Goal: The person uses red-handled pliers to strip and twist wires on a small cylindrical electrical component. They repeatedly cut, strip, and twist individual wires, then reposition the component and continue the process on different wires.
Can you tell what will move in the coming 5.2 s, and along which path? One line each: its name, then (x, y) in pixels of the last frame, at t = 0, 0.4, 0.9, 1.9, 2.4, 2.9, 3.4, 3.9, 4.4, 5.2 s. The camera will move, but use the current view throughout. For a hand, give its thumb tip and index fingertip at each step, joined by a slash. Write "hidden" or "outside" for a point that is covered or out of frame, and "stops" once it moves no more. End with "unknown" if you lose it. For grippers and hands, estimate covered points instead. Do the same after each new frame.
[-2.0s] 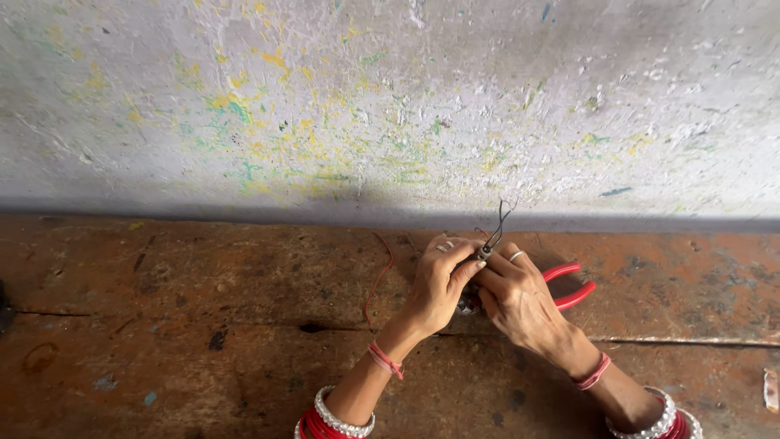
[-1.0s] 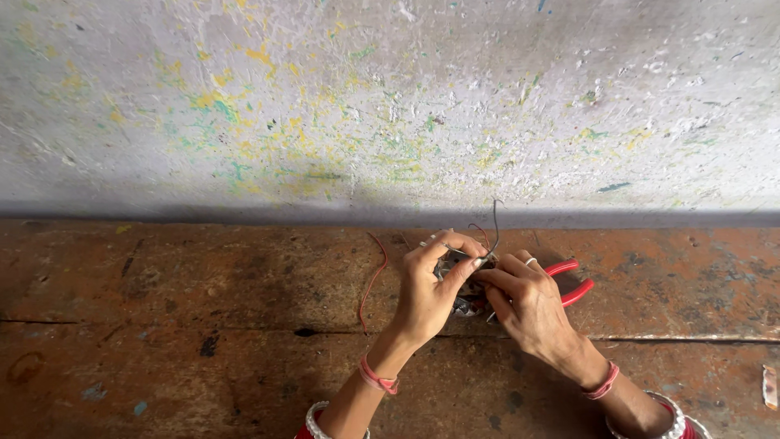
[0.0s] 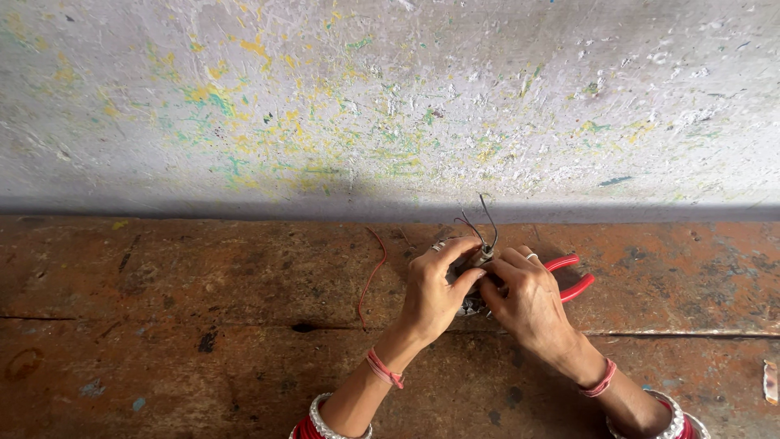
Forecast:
right hand: (489, 283)/(488, 271) (494, 286)/(494, 279) (492, 276)/(493, 272) (499, 285)/(486, 274) (548, 245)/(532, 241) (481, 283)/(486, 272) (489, 287)/(480, 268) (511, 284)/(489, 265) (484, 285)/(486, 270) (491, 277)/(493, 267)

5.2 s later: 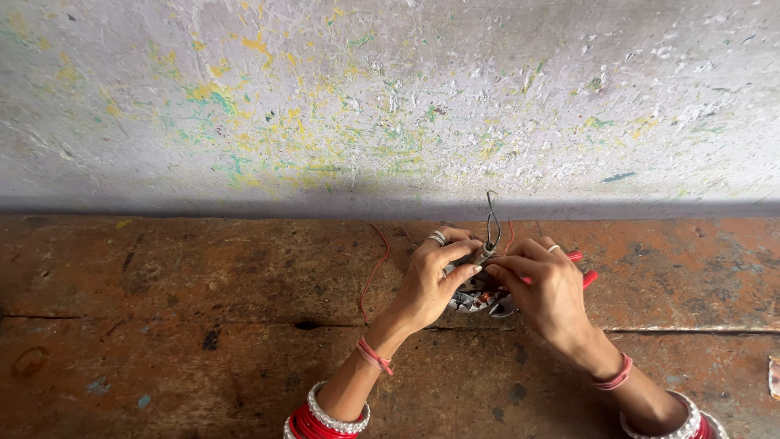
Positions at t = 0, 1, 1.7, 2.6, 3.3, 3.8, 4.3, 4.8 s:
right hand: (494, 273)/(496, 263) (502, 286)/(486, 266) (500, 283)/(484, 267) (489, 282)/(494, 270) (487, 275)/(491, 266) (489, 270)/(490, 259) (504, 287)/(482, 270) (511, 270)/(507, 263)

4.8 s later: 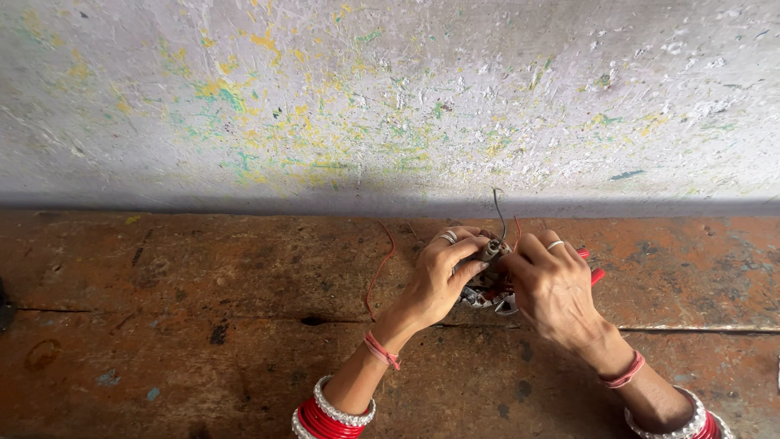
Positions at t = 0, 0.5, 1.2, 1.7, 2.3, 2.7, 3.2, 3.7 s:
round metal motor stator with shaft and wires: (483, 272) (481, 271) (480, 271) (481, 272) (482, 272) (485, 272) (482, 270) (469, 261)
left hand: (483, 265)/(488, 245) (482, 264)/(485, 245) (481, 265)/(484, 244) (481, 262)/(486, 242) (481, 265)/(488, 246) (484, 264)/(484, 246) (477, 260)/(478, 258) (463, 250)/(462, 236)
right hand: (513, 268)/(509, 260) (519, 270)/(506, 255) (505, 275)/(503, 265) (511, 283)/(491, 264) (512, 271)/(496, 264) (543, 256)/(526, 259) (561, 245)/(561, 250) (598, 227)/(612, 201)

